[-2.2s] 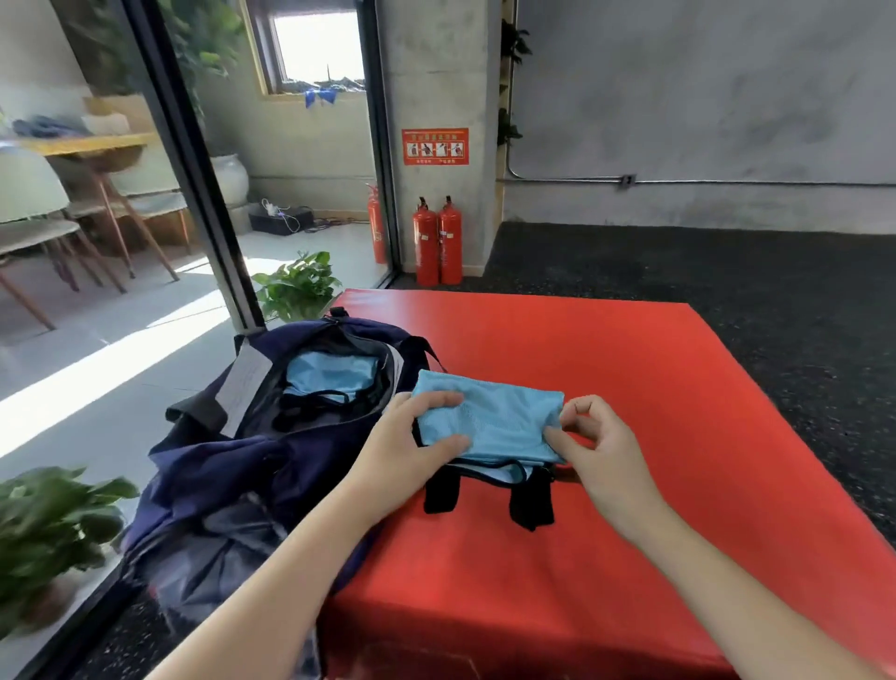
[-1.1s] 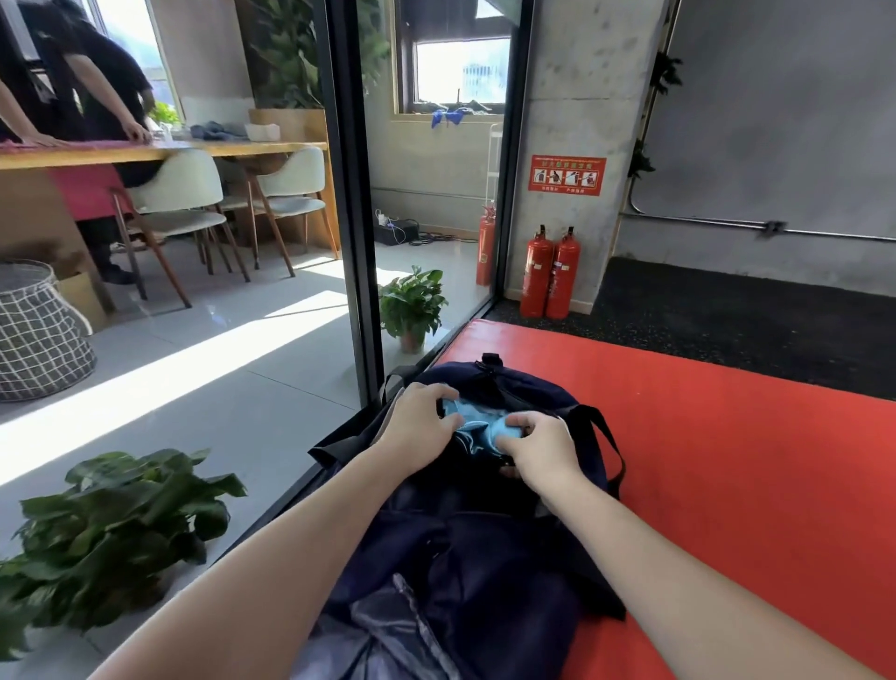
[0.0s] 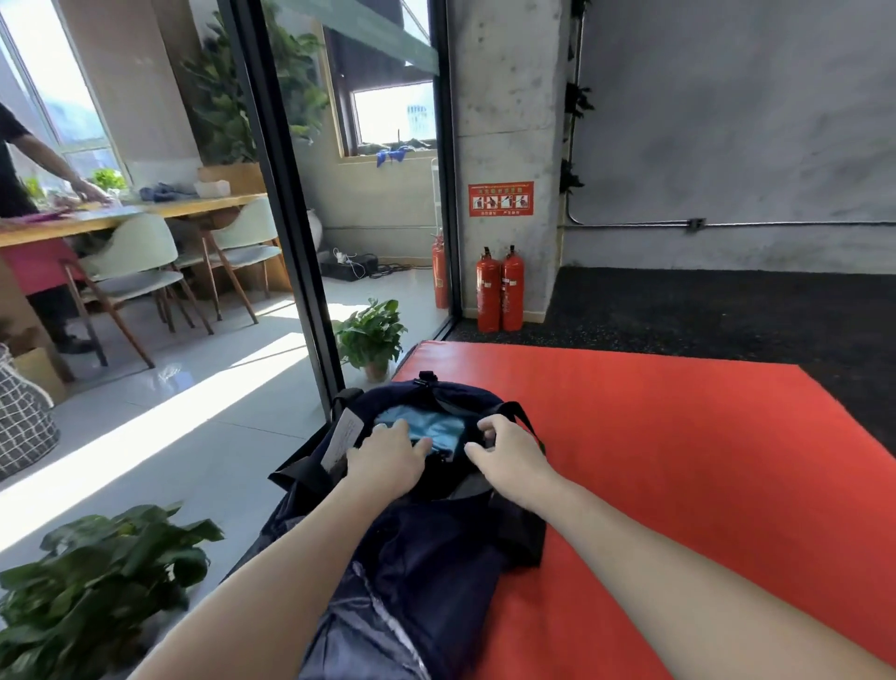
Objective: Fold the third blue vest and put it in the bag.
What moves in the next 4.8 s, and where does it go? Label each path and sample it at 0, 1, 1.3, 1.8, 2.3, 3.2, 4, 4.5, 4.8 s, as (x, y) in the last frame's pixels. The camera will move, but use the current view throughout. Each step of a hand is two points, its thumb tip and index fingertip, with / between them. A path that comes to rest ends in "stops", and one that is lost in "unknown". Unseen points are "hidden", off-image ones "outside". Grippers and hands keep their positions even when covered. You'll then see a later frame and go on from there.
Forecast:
light blue vest with black trim: hidden outside outside outside outside hidden hidden outside (786, 373)
left hand: (428, 437)/(406, 431) outside outside outside outside unknown
right hand: (468, 446)/(477, 428) outside outside outside outside unknown

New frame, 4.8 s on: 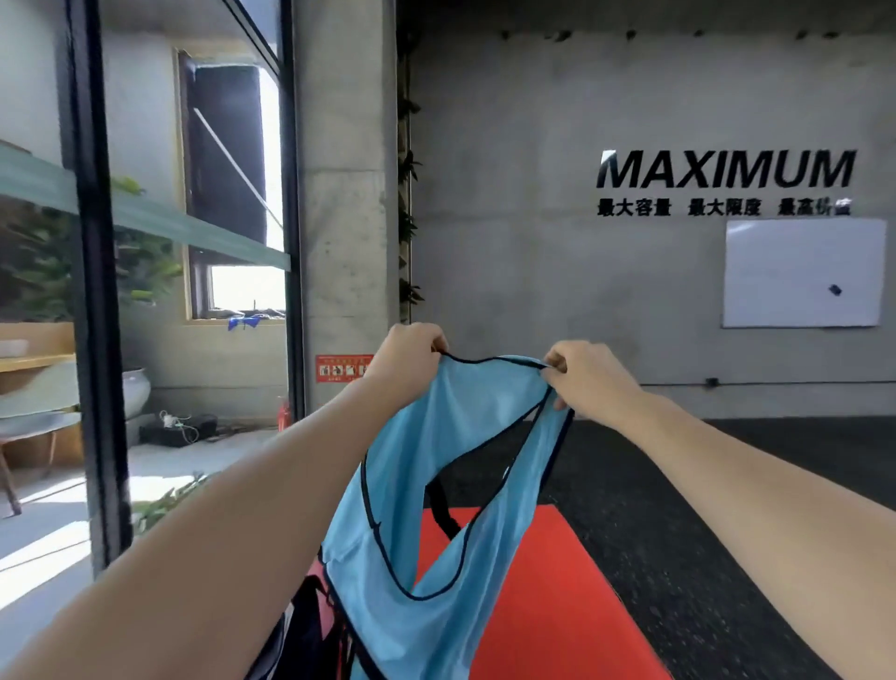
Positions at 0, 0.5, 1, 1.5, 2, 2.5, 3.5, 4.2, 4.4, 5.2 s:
light blue vest with black trim: (427, 533) outside outside outside outside outside (518, 532) (474, 672) outside outside
left hand: (427, 352)/(443, 354) (433, 679)/(444, 652) outside/(343, 673) outside/(380, 652) (417, 668)/(403, 647) (429, 520)/(443, 498) (390, 320)/(402, 279) (410, 534)/(409, 514) (415, 568)/(414, 548) outside
right hand: (546, 367)/(544, 369) (542, 677)/outside (537, 670)/(540, 676) outside (541, 671)/outside (564, 536)/(550, 534) (595, 333)/(599, 311) (518, 545)/(525, 514) (518, 584)/(524, 553) outside

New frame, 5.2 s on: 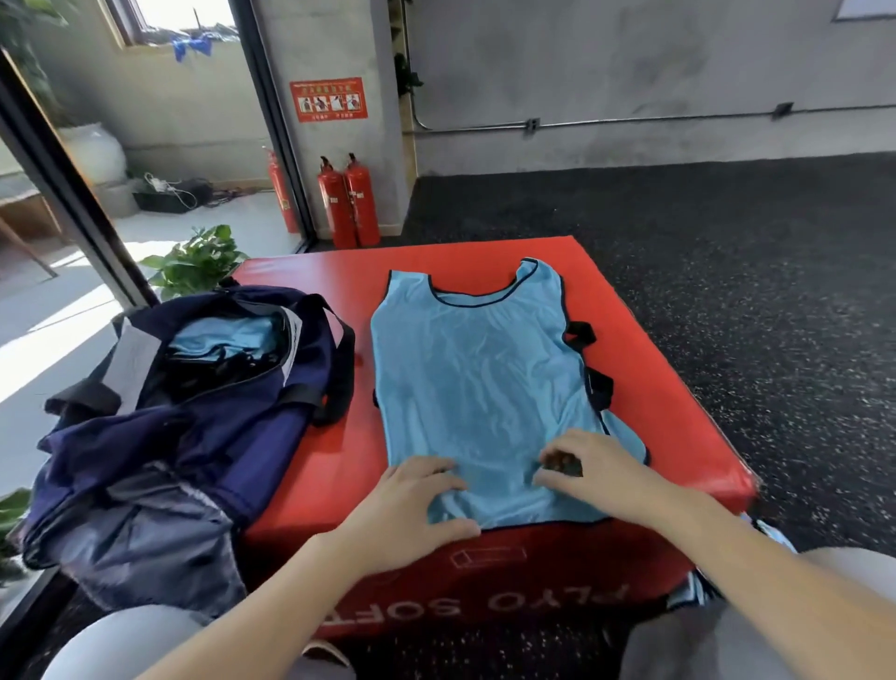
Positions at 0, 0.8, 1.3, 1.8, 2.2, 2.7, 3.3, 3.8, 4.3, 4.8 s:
light blue vest with black trim: (487, 393) (485, 349) (486, 348) (482, 346) (483, 345) (483, 346) (499, 348) (489, 351) (485, 349) (477, 342)
left hand: (479, 528)/(469, 483) (469, 426)/(463, 428) (470, 382)/(474, 384) (461, 379)/(470, 379) (461, 395)/(478, 394) (472, 381)/(471, 381) (376, 302)/(384, 300) (393, 361)/(394, 340) (496, 443)/(479, 418) (459, 400)/(464, 396)
right hand: (534, 481)/(539, 471) (519, 406)/(522, 385) (491, 418)/(481, 380) (504, 398)/(501, 391) (507, 409)/(510, 394) (521, 380)/(521, 379) (607, 295)/(599, 294) (592, 361)/(588, 352) (541, 422)/(536, 407) (553, 407)/(548, 400)

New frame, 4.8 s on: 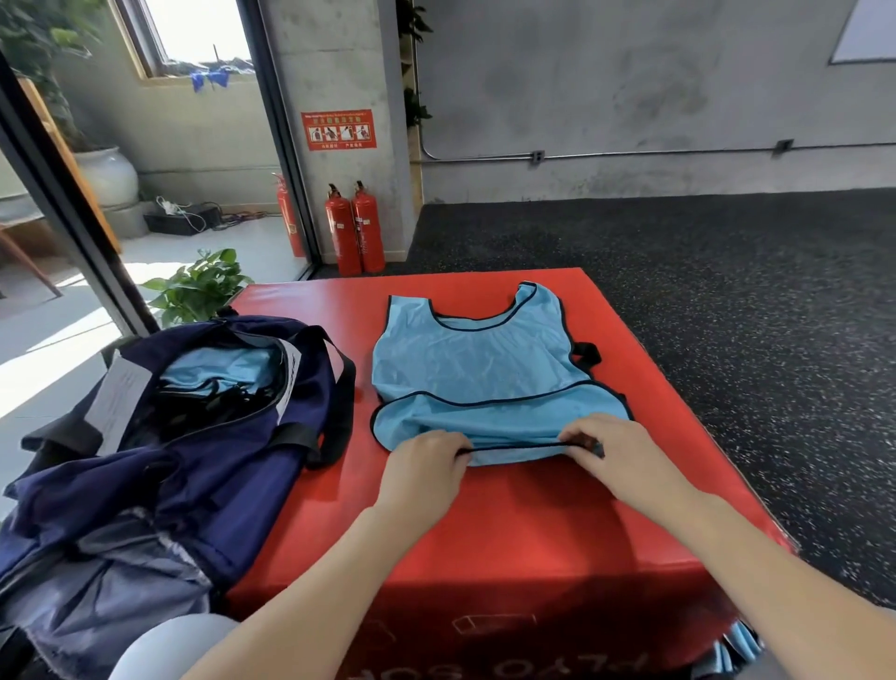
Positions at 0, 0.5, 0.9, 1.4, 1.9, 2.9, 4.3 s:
light blue vest with black trim: (484, 381) (485, 381) (493, 427) (492, 423) (484, 417) (505, 356) (494, 421)
left hand: (465, 445)/(470, 440) (363, 407)/(383, 401) (375, 527)/(397, 526) (398, 503)/(383, 520) (402, 391)/(413, 379) (369, 182)/(378, 181) (382, 511)/(403, 508)
right hand: (567, 454)/(561, 446) (610, 457)/(602, 447) (634, 522)/(630, 516) (609, 486)/(638, 501) (538, 402)/(533, 381) (617, 193)/(619, 192) (638, 513)/(626, 508)

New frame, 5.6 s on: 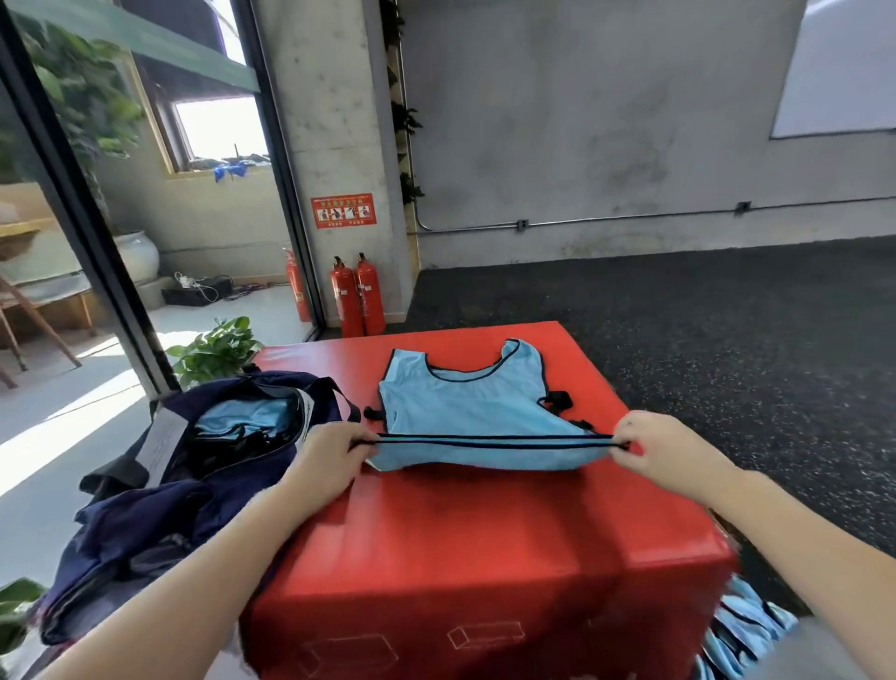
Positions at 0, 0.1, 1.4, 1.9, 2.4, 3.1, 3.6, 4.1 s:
light blue vest with black trim: (473, 415) (478, 404) (467, 334) (467, 409) (469, 333) (465, 307) (485, 450) (503, 497)
left hand: (370, 448)/(381, 443) (361, 407)/(371, 402) (309, 221)/(310, 209) (348, 360)/(350, 361) (378, 228)/(372, 228) (353, 337)/(352, 331) (372, 469)/(358, 469) (355, 424)/(357, 417)
right hand: (614, 456)/(617, 456) (621, 415)/(619, 412) (604, 204)/(625, 205) (581, 347)/(575, 344) (561, 224)/(563, 220) (583, 324)/(581, 318) (636, 460)/(626, 456) (635, 401)/(629, 401)

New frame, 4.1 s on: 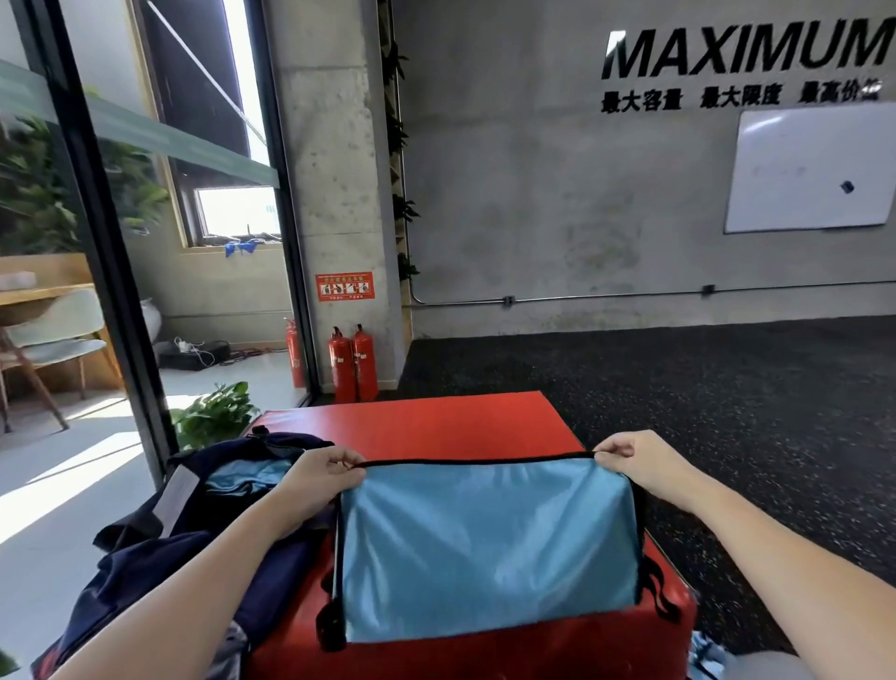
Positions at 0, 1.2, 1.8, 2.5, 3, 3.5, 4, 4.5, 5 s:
light blue vest with black trim: (487, 544) (511, 564) (511, 562) (493, 565) (489, 573) (489, 571) (487, 549) (490, 556) (483, 547)
left hand: (363, 478)/(364, 473) (524, 463)/(526, 464) (515, 456)/(522, 452) (421, 493)/(427, 481) (395, 503)/(397, 493) (397, 495)/(396, 494) (396, 471)/(390, 473) (393, 474)/(394, 474) (380, 471)/(384, 475)
right hand: (595, 460)/(590, 461) (544, 460)/(539, 457) (551, 459)/(543, 458) (532, 489)/(531, 489) (547, 497)/(542, 493) (545, 496)/(543, 491) (545, 461)/(546, 461) (547, 470)/(548, 470) (541, 467)/(542, 463)

